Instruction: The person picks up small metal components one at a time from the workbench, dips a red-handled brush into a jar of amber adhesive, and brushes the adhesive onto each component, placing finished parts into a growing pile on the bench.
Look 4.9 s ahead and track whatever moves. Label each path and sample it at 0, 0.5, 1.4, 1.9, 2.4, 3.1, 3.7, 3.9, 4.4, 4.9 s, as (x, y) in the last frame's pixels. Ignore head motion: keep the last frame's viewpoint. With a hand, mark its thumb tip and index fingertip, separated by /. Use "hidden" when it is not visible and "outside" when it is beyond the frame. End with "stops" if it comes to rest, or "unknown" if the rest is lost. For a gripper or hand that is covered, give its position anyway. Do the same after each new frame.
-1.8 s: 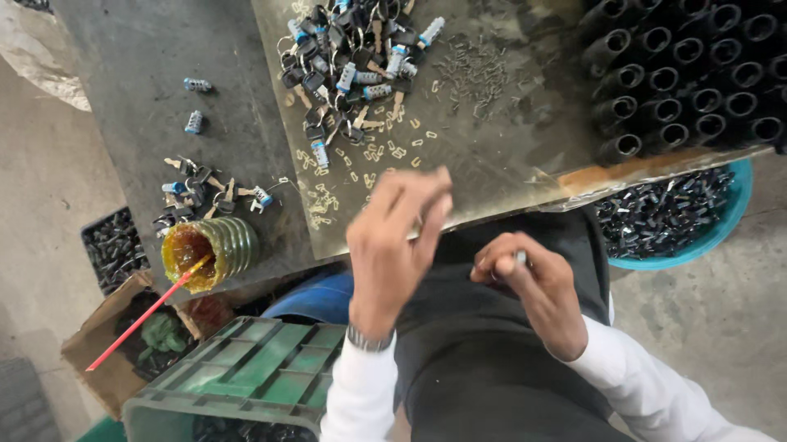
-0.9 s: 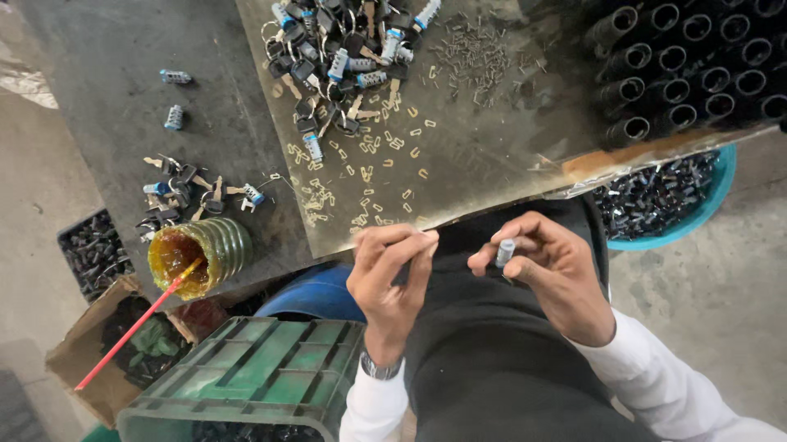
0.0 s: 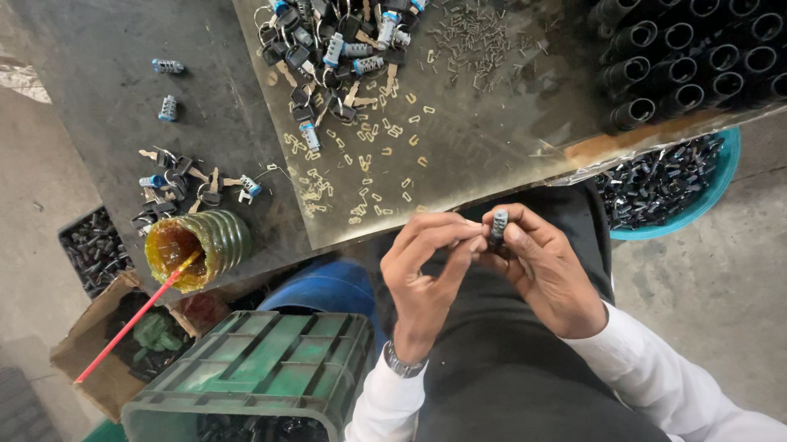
red-handled brush: (136, 318) (136, 318) (128, 329) (293, 287) (367, 247) (234, 297) (127, 323) stops
silver and blue lock cylinder with keys: (498, 228) (493, 233) (452, 264) (443, 251) (476, 230) (489, 229) (477, 229) (472, 229) (460, 228) (220, 181)
left hand: (475, 238)/(473, 226) (485, 235)/(480, 225) (103, 352)/(110, 334) (221, 322)/(255, 304) (307, 257)/(334, 249) (166, 341)/(201, 314) (252, 268)/(240, 252) (356, 135)/(328, 111) (443, 234)/(435, 211) (234, 179)/(216, 177)
right hand: (513, 225)/(492, 221) (506, 240)/(498, 234) (467, 278)/(451, 261) (460, 265)/(453, 252) (491, 242)/(483, 229) (506, 244)/(497, 225) (642, 162)/(655, 140) (623, 178)/(633, 161) (493, 227)/(447, 220) (508, 218)/(480, 220)

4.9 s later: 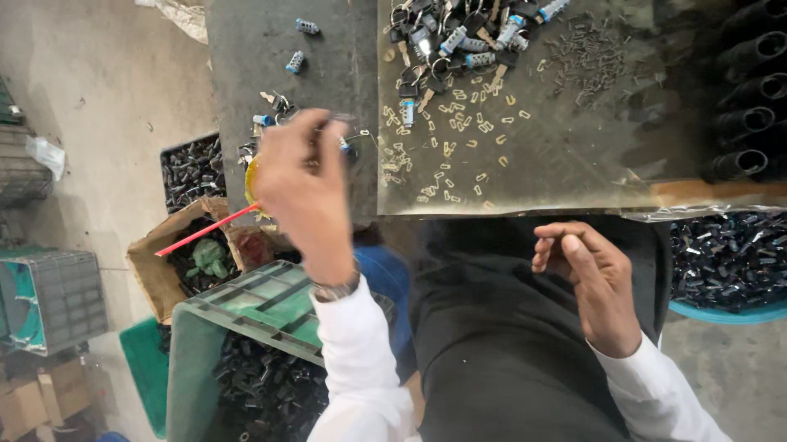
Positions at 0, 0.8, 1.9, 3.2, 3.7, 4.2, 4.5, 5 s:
silver and blue lock cylinder with keys: (407, 112) hidden (582, 263) (569, 247) (557, 243) (556, 249) stops
left hand: (341, 128)/(328, 122) (419, 95)/(398, 65) (599, 158)/(610, 109) (553, 215)/(564, 193) (541, 249)/(536, 238) (537, 255)/(532, 243) (538, 255)/(532, 244) (543, 258)/(538, 248)
right hand: (571, 237)/(541, 232) (564, 244)/(542, 240) (601, 265)/(556, 266) (575, 257)/(561, 234) (567, 256)/(556, 244) (552, 260)/(568, 240) (553, 255)/(571, 245) (552, 255)/(572, 249)

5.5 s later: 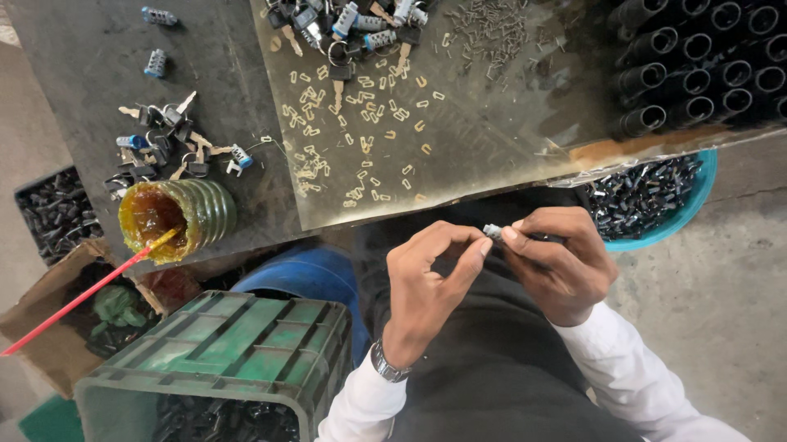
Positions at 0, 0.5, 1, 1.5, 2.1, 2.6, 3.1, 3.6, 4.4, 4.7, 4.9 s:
red-handled brush: (90, 292) (90, 292) (90, 292) (90, 292) (90, 292) (76, 305) (111, 317) (321, 246) (285, 264) (58, 340) (61, 287)
silver and blue lock cylinder with keys: (496, 233) (506, 237) (554, 237) (605, 190) (475, 207) (393, 244) (385, 237) (456, 219) (478, 224) hidden hidden
left hand: (483, 242)/(478, 236) (495, 243)/(487, 241) (541, 226)/(522, 237) (604, 184)/(574, 201) (258, 296)/(278, 298) (51, 314)/(68, 302) (41, 343)/(89, 326) (262, 249)/(291, 242) (220, 277)/(250, 270) (9, 358)/(33, 341) outside
right hand: (499, 237)/(510, 234) (511, 240)/(522, 243) (552, 247)/(570, 220) (584, 212)/(584, 168) (481, 216)/(469, 189) (412, 250)/(394, 223) (398, 252)/(387, 225) (460, 241)/(470, 205) (490, 238)/(501, 210) (608, 200)/(625, 182) (645, 181)/(666, 151)

